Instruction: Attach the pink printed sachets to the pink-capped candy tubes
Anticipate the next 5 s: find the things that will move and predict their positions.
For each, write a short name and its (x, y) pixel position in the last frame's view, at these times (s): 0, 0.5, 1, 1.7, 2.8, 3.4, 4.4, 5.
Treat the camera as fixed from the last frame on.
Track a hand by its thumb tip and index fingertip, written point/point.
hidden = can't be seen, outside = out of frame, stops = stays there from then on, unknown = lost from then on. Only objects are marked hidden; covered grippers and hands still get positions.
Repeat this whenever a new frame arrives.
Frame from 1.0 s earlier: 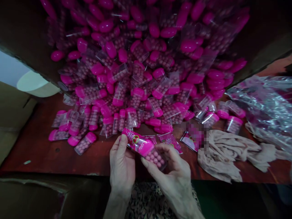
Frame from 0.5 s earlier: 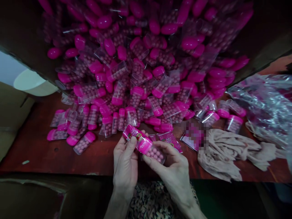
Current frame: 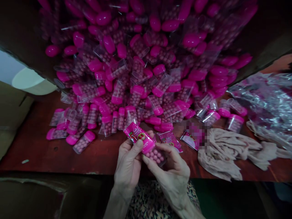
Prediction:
pink-capped clear candy tube: (153, 152) (154, 153) (148, 148) (144, 151) (145, 153) (146, 150) (146, 147) (151, 154)
pink printed sachet sleeve: (138, 136) (139, 134) (132, 130) (129, 132) (130, 135) (133, 134) (135, 135) (146, 142)
left hand: (143, 138)/(144, 133) (151, 142)/(154, 139) (139, 135)/(145, 133) (135, 138)/(140, 137) (135, 144)/(142, 141) (135, 144)/(143, 141) (143, 144)/(147, 143) (151, 156)/(152, 159)
right hand: (146, 157)/(154, 147) (148, 155)/(155, 148) (143, 159)/(150, 143) (142, 161)/(145, 149) (143, 162)/(145, 149) (149, 161)/(147, 147) (145, 156)/(145, 143) (140, 163)/(149, 179)

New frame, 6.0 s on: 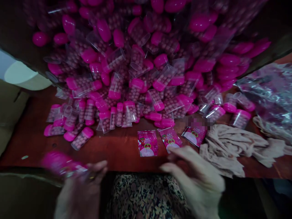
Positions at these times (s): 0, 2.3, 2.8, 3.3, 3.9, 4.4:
crumpled beige cloth: (235, 147) (235, 147) (238, 145) (241, 146) (235, 149) (235, 149)

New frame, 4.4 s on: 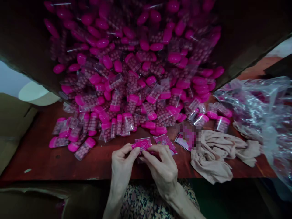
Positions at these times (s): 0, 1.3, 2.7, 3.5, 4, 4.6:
pink printed sachet sleeve: (142, 146) (158, 136) (135, 130) (131, 130) (130, 128) (139, 123)
pink-capped clear candy tube: hidden hidden (186, 114) (145, 141) (146, 141) (153, 141)
left hand: (141, 147)/(142, 149) (156, 138)/(155, 131) (128, 120)/(127, 121) (121, 125)/(124, 127) (132, 128)/(131, 126) (140, 127)/(141, 126)
right hand: (146, 154)/(143, 150) (160, 144)/(154, 148) (176, 114)/(175, 114) (148, 141)/(145, 135) (151, 144)/(148, 129) (156, 141)/(154, 130)

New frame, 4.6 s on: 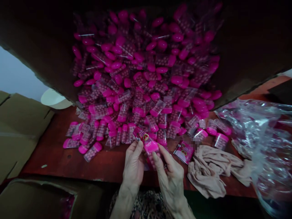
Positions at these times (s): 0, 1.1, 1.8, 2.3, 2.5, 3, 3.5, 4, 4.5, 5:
pink printed sachet sleeve: (142, 136) (137, 135) (131, 132) (131, 137) (132, 138) (133, 135) (131, 136) (132, 139) (130, 143) (133, 144)
pink-capped clear candy tube: (153, 153) (148, 149) (145, 147) (142, 149) (143, 149) (144, 148) (141, 150) (145, 153) (142, 156) (143, 155)
left hand: (143, 140)/(144, 139) (147, 144)/(145, 142) (142, 139)/(141, 140) (140, 140)/(143, 141) (143, 142)/(145, 143) (141, 140)/(147, 140) (137, 141)/(144, 139) (137, 144)/(145, 145) (139, 149)/(144, 148) (137, 146)/(143, 146)
right hand: (156, 154)/(154, 144) (150, 154)/(149, 137) (146, 153)/(145, 146) (146, 153)/(140, 155) (145, 156)/(141, 153) (145, 152)/(140, 154) (143, 153)/(140, 160) (143, 158)/(139, 156) (141, 159)/(138, 160) (140, 159)/(136, 158)

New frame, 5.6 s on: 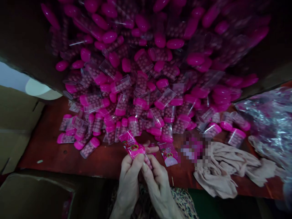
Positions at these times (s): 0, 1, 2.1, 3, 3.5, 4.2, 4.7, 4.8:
pink printed sachet sleeve: (130, 144) (148, 149) (128, 136) (124, 141) stops
pink-capped clear candy tube: (143, 157) (144, 168) (136, 152) (135, 157) (136, 156) (137, 154) (135, 155) (135, 156)
left hand: (142, 152)/(148, 149) (146, 158)/(157, 167) (133, 142)/(141, 142) (125, 145)/(139, 143) (136, 146)/(144, 143) (134, 148)/(139, 142) (126, 145)/(132, 143) (126, 144)/(131, 142)
right hand: (142, 163)/(136, 161) (156, 139)/(152, 137) (152, 152)/(151, 149) (138, 161)/(135, 165) (140, 160)/(136, 160) (140, 160)/(136, 163) (135, 163)/(131, 161) (135, 165)/(132, 158)

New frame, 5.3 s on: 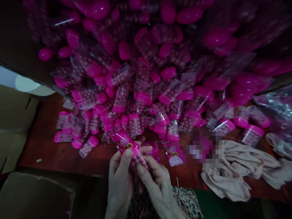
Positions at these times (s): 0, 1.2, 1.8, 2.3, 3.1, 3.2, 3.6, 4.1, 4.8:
pink printed sachet sleeve: (125, 142) (128, 148) (127, 150) (123, 155) (119, 171) (120, 170) (115, 160) (120, 158) (127, 153)
pink-capped clear candy tube: (138, 158) (139, 163) (139, 165) (139, 173) (133, 179) (133, 179) (133, 170) (137, 172) (140, 172)
left hand: (131, 148)/(138, 147) (138, 155)/(142, 156) (136, 156)/(143, 156) (123, 156)/(121, 141) (110, 150)/(110, 157) (108, 151)/(106, 159) (127, 166)/(130, 157) (133, 165)/(137, 160) (134, 164)/(139, 162)
right hand: (139, 167)/(133, 162) (140, 172)/(135, 158) (140, 178)/(135, 166) (142, 179)/(137, 153) (140, 182)/(130, 162) (140, 179)/(131, 160) (137, 176)/(135, 149) (138, 177)/(141, 148) (140, 180)/(143, 150)

